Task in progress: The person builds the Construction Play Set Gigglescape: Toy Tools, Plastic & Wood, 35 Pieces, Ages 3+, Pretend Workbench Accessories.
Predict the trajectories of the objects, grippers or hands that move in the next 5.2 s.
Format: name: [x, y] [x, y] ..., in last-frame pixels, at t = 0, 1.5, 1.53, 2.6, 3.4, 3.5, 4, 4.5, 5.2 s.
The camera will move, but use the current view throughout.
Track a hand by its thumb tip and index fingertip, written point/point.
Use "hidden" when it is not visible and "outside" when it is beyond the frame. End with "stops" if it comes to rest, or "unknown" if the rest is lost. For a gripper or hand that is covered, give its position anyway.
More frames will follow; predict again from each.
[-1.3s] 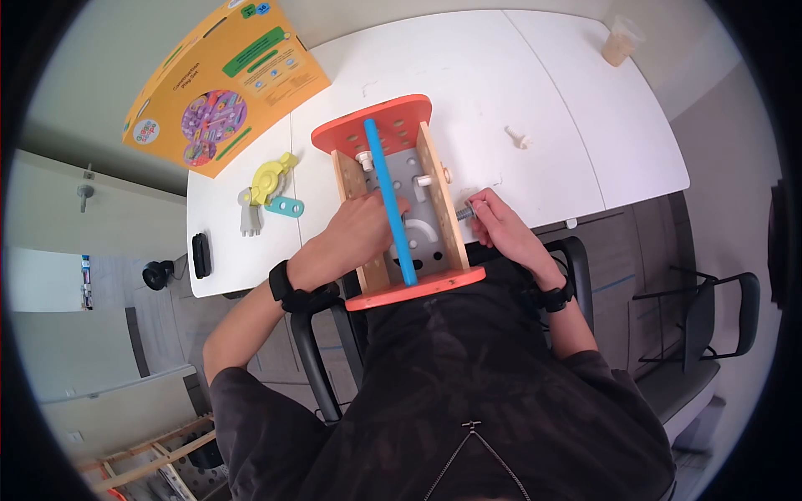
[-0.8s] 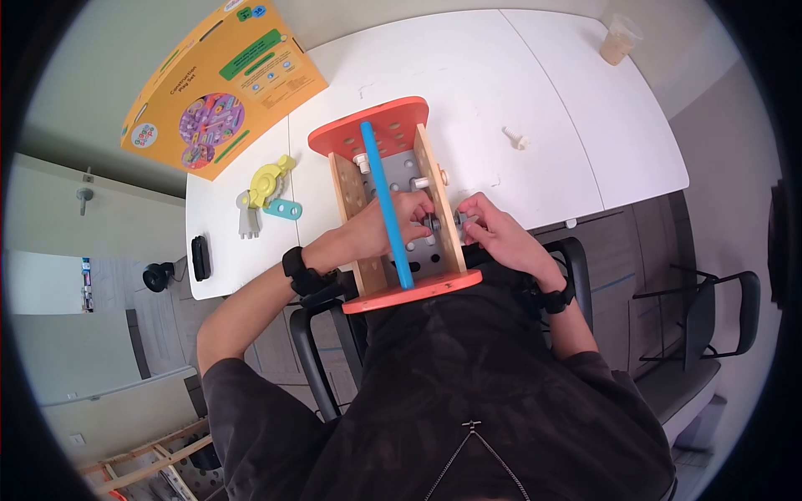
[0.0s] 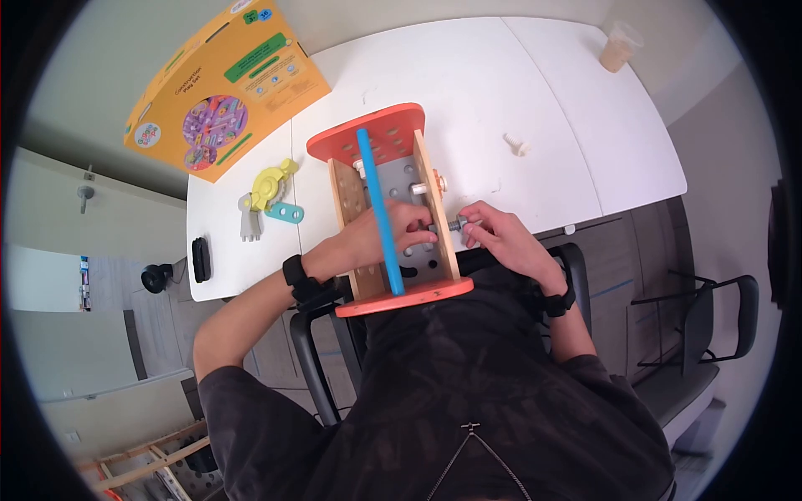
right hand: [468, 227]/[465, 221] [457, 220]/[458, 225] [457, 219]/[459, 226] [454, 219]/[457, 224] [458, 227]/[456, 224] [455, 228]/[455, 227] [453, 226]/[451, 224] [452, 224]/[451, 226] [455, 230]/[457, 226]

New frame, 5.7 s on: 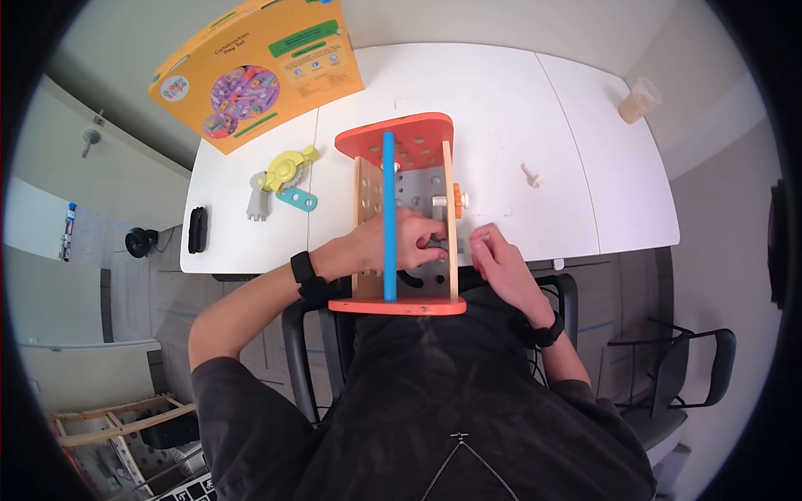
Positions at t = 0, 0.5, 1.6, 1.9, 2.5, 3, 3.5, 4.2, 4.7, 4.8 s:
wooden toy toolbox workbench with orange ends: [401, 218] [405, 220] [396, 207] [415, 160] [411, 161] [404, 160] [405, 160] [411, 155] stops
gray toy bolt: [460, 245] hidden hidden [488, 174] [446, 191] [441, 196] [435, 202] [438, 195] stops
white toy bolt: [531, 177] [531, 177] [531, 177] [531, 177] [531, 177] [531, 177] [536, 175] [491, 154] [481, 147] [481, 148]
left hand: [440, 257]/[436, 241] [443, 259]/[436, 242] [433, 245]/[433, 229] [368, 189]/[381, 174] [328, 231]/[343, 210] [365, 174]/[382, 149] [465, 139]/[477, 132] [457, 137]/[469, 136] [457, 144]/[465, 145] [457, 144]/[465, 144]
right hand: [474, 238]/[474, 255] [459, 243]/[458, 242] [440, 252]/[451, 219] [458, 216]/[480, 161] [462, 203]/[438, 189] [456, 205]/[444, 185] [541, 182]/[552, 183] [510, 157]/[519, 145] [504, 146]/[495, 135] [503, 146]/[493, 135]

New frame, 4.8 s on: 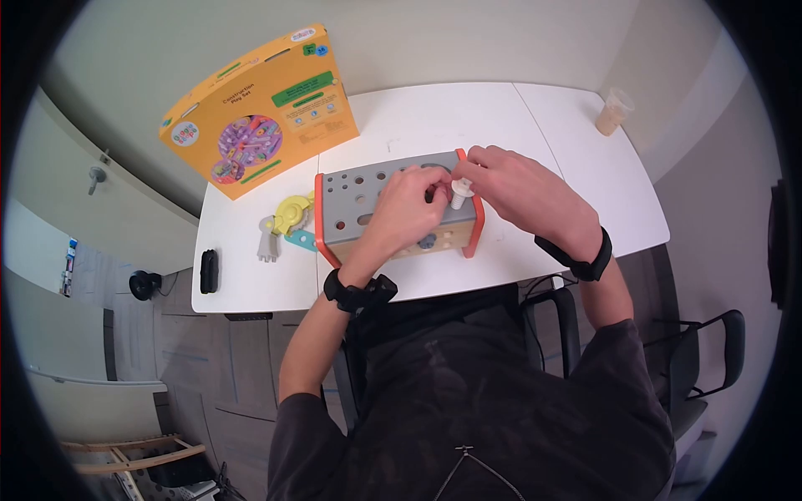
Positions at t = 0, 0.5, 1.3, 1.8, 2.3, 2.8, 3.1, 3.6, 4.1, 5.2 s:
left hand: [440, 190]/[447, 189] [455, 206]/[448, 191] [462, 206]/[443, 197] stops
right hand: [481, 188]/[471, 179] [449, 185]/[476, 188] [464, 194]/[485, 189] [461, 192]/[477, 183] [466, 192]/[478, 183] [471, 187]/[467, 178] [466, 191]/[463, 183] stops

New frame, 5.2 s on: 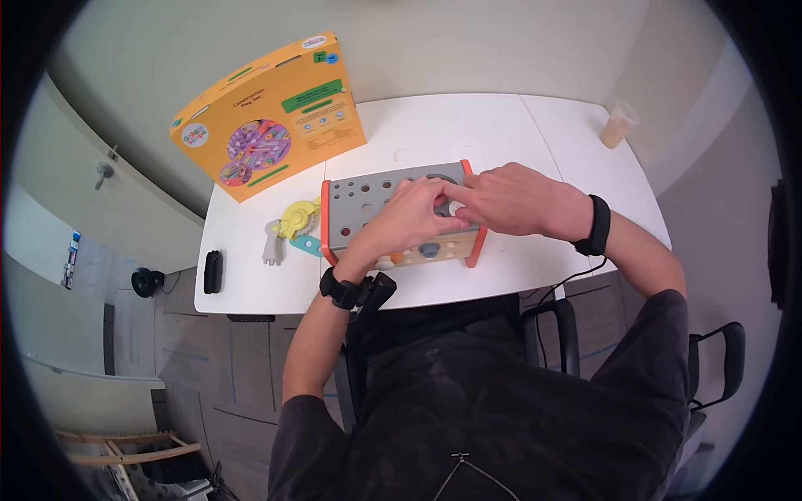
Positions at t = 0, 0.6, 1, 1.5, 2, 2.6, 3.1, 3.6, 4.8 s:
left hand: [460, 225]/[454, 206] [460, 224]/[454, 202] [464, 231]/[454, 204] [466, 233]/[456, 200] [466, 236]/[458, 189] [468, 238]/[457, 176] [469, 236]/[459, 170] [468, 231]/[462, 175] [305, 247]/[305, 241]

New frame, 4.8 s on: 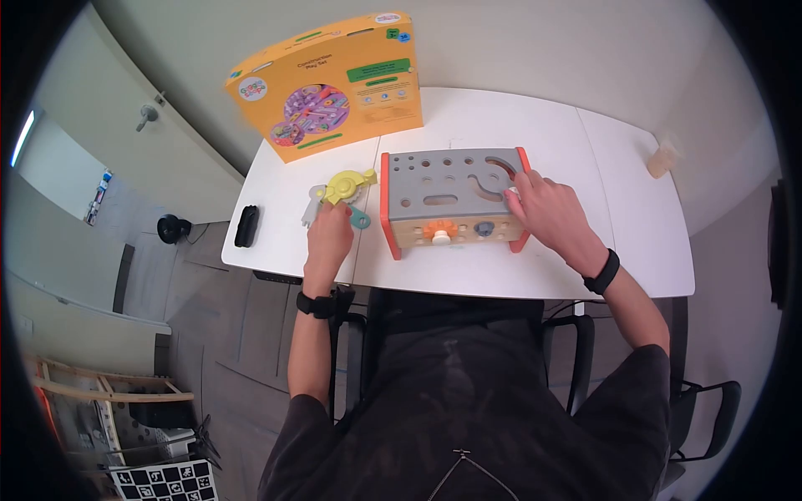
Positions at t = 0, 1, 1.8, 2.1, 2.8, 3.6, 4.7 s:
teal three-hole strip: [357, 218] [408, 191] [414, 195] stops
yellow and gray toy circular saw: [341, 188] [341, 188] [347, 186] [349, 185] [389, 116] [407, 152] [411, 173]
left hand: [346, 217]/[347, 212] [397, 204]/[395, 182] [331, 208]/[316, 179] [331, 203]/[323, 182] [390, 133]/[385, 102] [419, 160]/[410, 118] [402, 157]/[404, 120]
right hand: [511, 193]/[527, 190] [459, 207]/[469, 180] [441, 220]/[442, 193] [443, 219]/[443, 194] [456, 187]/[458, 162] [442, 186]/[436, 160] [430, 228]/[424, 213]

